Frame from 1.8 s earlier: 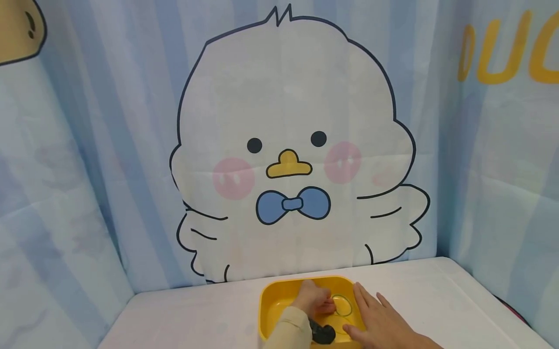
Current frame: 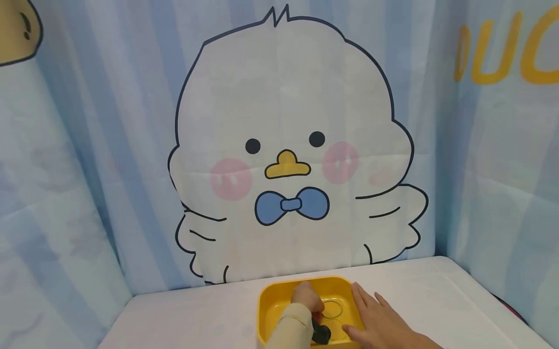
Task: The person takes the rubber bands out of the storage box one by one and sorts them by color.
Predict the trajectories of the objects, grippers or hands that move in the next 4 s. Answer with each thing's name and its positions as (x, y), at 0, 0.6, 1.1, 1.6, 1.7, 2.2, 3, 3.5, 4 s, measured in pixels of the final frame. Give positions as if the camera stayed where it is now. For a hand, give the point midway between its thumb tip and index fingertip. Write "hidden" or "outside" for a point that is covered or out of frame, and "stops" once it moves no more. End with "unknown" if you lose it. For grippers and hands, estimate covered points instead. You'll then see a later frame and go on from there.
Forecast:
green rubber band: (331, 309) (329, 310) (329, 309) (329, 309) (328, 309) (328, 308) (321, 297) (316, 296) (309, 303)
left hand: (321, 305) (318, 305) (318, 301) (319, 303) (319, 303) (320, 300) (317, 290) (312, 286) (305, 290)

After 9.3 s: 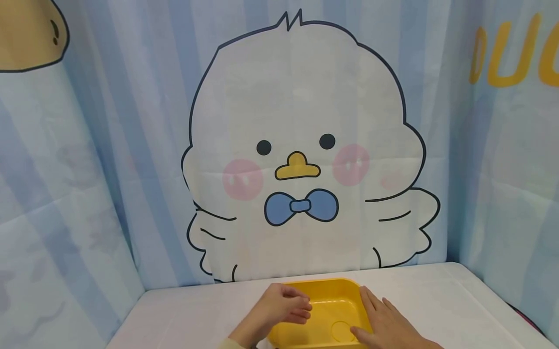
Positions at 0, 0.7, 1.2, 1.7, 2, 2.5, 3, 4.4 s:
left hand: (311, 298) (321, 295) (328, 309) (333, 320) (332, 323) (331, 321) (332, 319) (332, 313)

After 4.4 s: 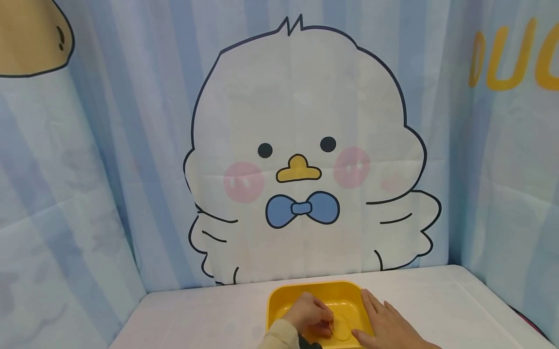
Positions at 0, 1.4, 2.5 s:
yellow rubber band: (341, 328) (338, 313) hidden
left hand: (333, 315) (332, 300) unknown

